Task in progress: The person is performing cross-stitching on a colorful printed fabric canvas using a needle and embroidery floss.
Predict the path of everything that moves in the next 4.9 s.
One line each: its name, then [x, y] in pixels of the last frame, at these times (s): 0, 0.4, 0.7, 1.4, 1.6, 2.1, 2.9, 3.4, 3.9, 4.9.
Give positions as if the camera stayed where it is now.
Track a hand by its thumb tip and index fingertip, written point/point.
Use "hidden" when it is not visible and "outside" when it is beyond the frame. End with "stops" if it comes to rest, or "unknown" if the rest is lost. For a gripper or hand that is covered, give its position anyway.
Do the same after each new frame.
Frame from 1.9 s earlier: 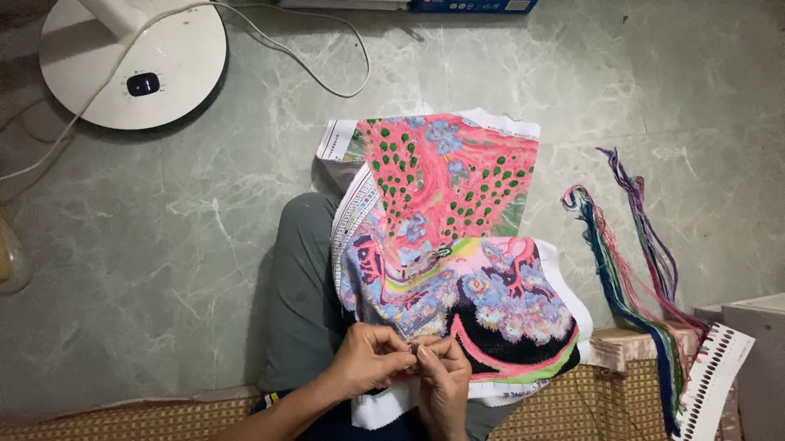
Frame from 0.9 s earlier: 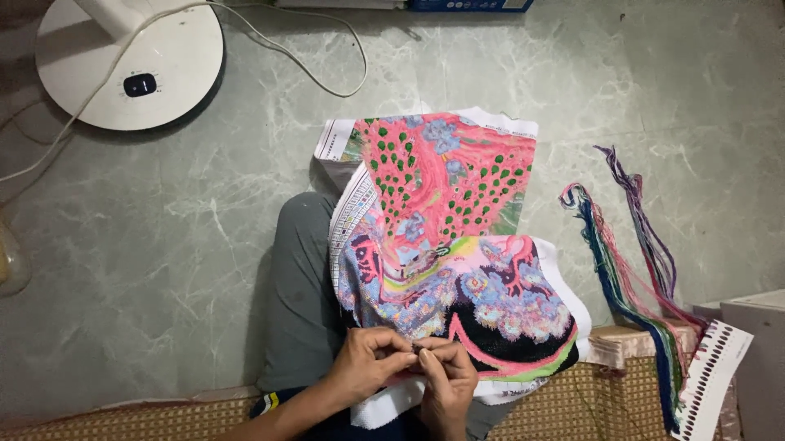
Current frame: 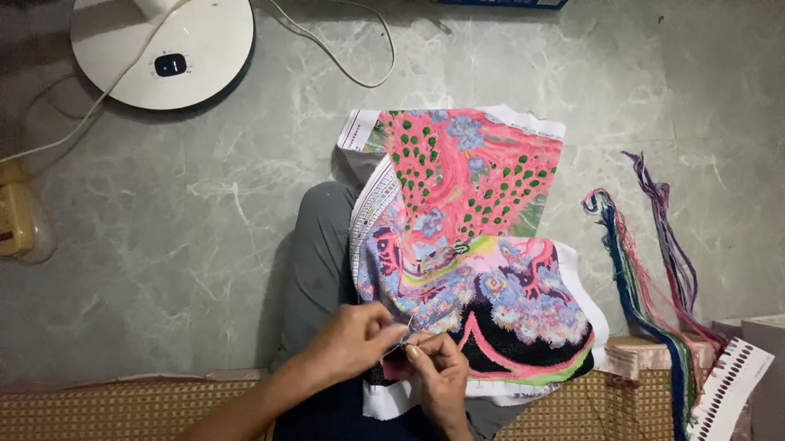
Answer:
needle with embroidery floss: [406, 331] [404, 320] [407, 325] [414, 328] [419, 331] [422, 335] [423, 338] [423, 337] [415, 334] [243, 325]
left hand: [398, 334]/[386, 339] [397, 333]/[393, 333] [398, 343]/[401, 339] [394, 338]/[404, 338] [390, 342]/[410, 336] [418, 354]/[421, 339] [418, 347]/[418, 344] [416, 342]/[417, 340] [406, 337]/[409, 335] [235, 334]/[232, 322]
right hand: [411, 353]/[419, 357] [409, 359]/[416, 367] [417, 340]/[423, 345] [428, 342]/[432, 345] [433, 343]/[437, 348] [435, 346]/[438, 351] [431, 349]/[435, 354] [432, 352]/[437, 359] [426, 361]/[431, 367] [513, 301]/[512, 292]

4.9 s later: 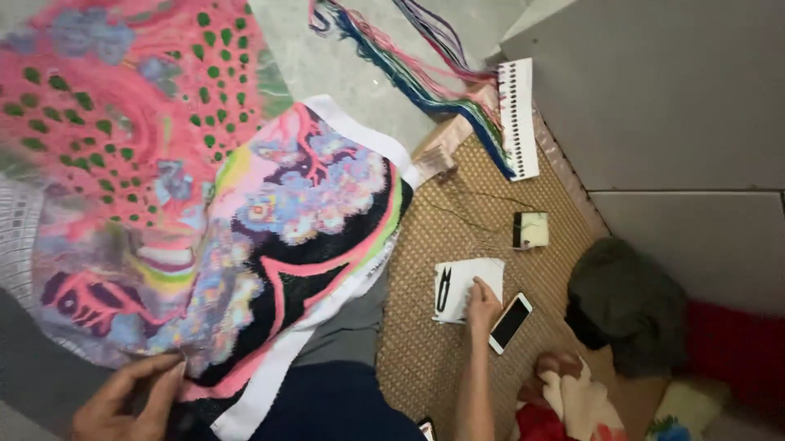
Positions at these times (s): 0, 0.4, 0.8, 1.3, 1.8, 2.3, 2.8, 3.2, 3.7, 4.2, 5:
colorful printed cross-stitch canvas: [202, 214] [202, 214] [202, 214] [202, 214] [411, 242] stops
needle with embroidery floss: [185, 366] [282, 342] [372, 320] [376, 332] [385, 334] [397, 325] [386, 317] [382, 319] [380, 317] [385, 313] [380, 318]
left hand: [177, 377]/[172, 365] [300, 318]/[299, 311] [351, 333]/[355, 327] [326, 319]/[296, 286] [372, 335]/[382, 303] [371, 331]/[383, 313] [372, 328]/[378, 304] [371, 328]/[377, 302] [371, 325]/[376, 300] [373, 330]/[378, 304] [369, 328]/[378, 307]
right hand: [475, 288]/[474, 280] [536, 370]/[559, 365] [395, 343]/[392, 325] [382, 345]/[379, 333] [387, 347]/[384, 340] [404, 330]/[403, 325] [403, 323]/[392, 311] [398, 331]/[387, 319] [398, 332]/[383, 315] [404, 318]/[390, 311] [404, 326]/[385, 316]

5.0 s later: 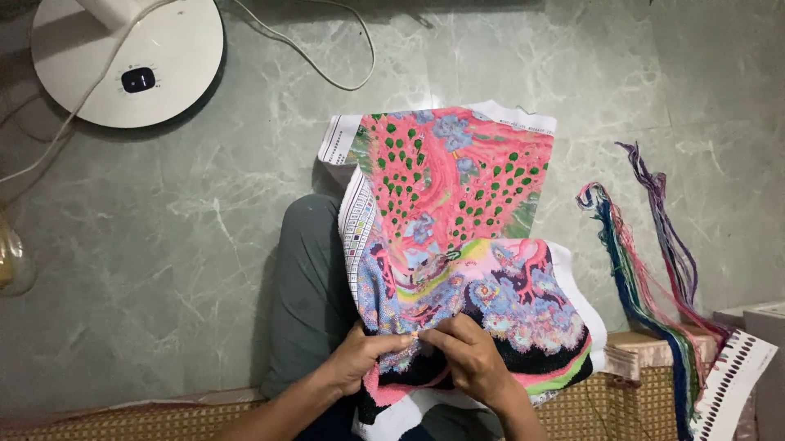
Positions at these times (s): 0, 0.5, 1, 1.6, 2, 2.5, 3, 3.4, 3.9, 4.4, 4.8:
right hand: [440, 345]/[421, 334] [441, 346]/[420, 333] [439, 350]/[417, 332] [436, 347]/[416, 331] [436, 348]/[419, 332] [430, 349]/[419, 330] [420, 345]/[414, 327] [432, 341]/[419, 327] stops

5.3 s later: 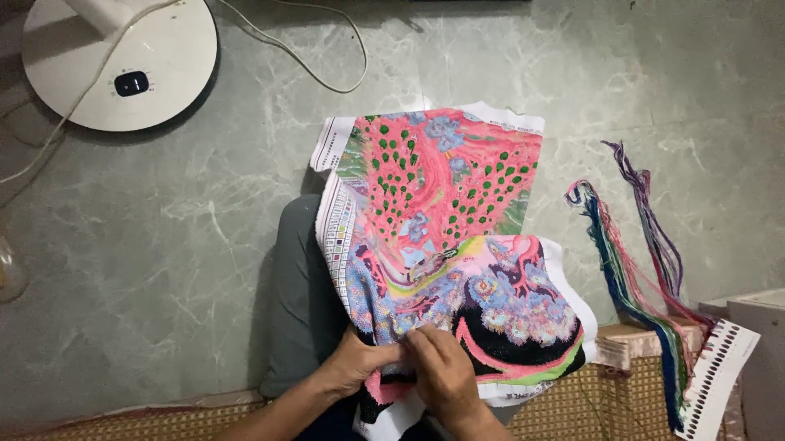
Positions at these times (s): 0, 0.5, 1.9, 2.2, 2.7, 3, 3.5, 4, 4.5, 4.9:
needle with embroidery floss: [404, 336] [401, 344] [417, 344] [415, 343] [431, 343] [435, 349] [435, 352] [438, 353] [432, 341] [426, 338]
left hand: [403, 352]/[406, 313] [406, 353]/[407, 321] [404, 345]/[410, 319] [405, 347]/[409, 319] [415, 349]/[420, 325] stops
right hand: [410, 351]/[409, 332] [401, 355]/[405, 344] [427, 355]/[424, 343] [424, 361]/[422, 341] [440, 358]/[440, 349] [446, 355]/[442, 352] [450, 363]/[447, 358] [447, 358]/[447, 355] [438, 362]/[436, 343] [435, 363]/[433, 341]

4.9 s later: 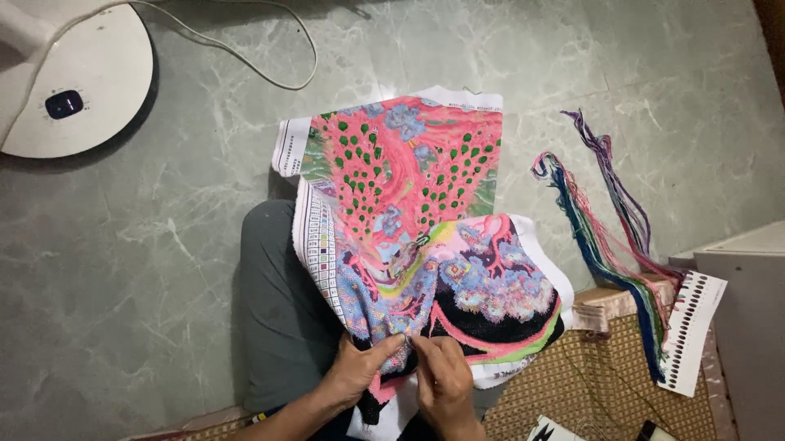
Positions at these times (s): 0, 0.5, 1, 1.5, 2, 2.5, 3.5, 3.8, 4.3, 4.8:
right hand: [419, 358]/[414, 337] [420, 357]/[413, 333] [421, 355]/[412, 331] [424, 353]/[413, 335] [425, 355]/[414, 335] [418, 351]/[411, 329] [416, 350]/[407, 332] [415, 348]/[408, 333] [412, 342]/[409, 333] [401, 340]/[400, 323]

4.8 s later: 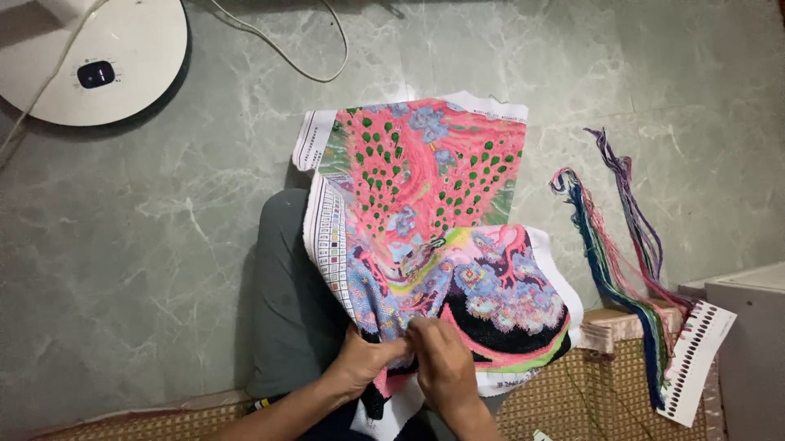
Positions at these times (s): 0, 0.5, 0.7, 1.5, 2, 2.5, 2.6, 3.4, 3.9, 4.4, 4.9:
needle with embroidery floss: [406, 327] [407, 318] [407, 314] [427, 317] [423, 325] [407, 310] [412, 308] [413, 328] stops
right hand: [411, 335]/[412, 319] [412, 321]/[416, 321] [414, 315]/[421, 325] [433, 306]/[432, 310] [433, 334]/[427, 323] [418, 314]/[413, 308] [424, 312]/[418, 305] [434, 342]/[416, 325] [434, 343]/[416, 326] [433, 344]/[418, 323] [426, 337]/[418, 329]

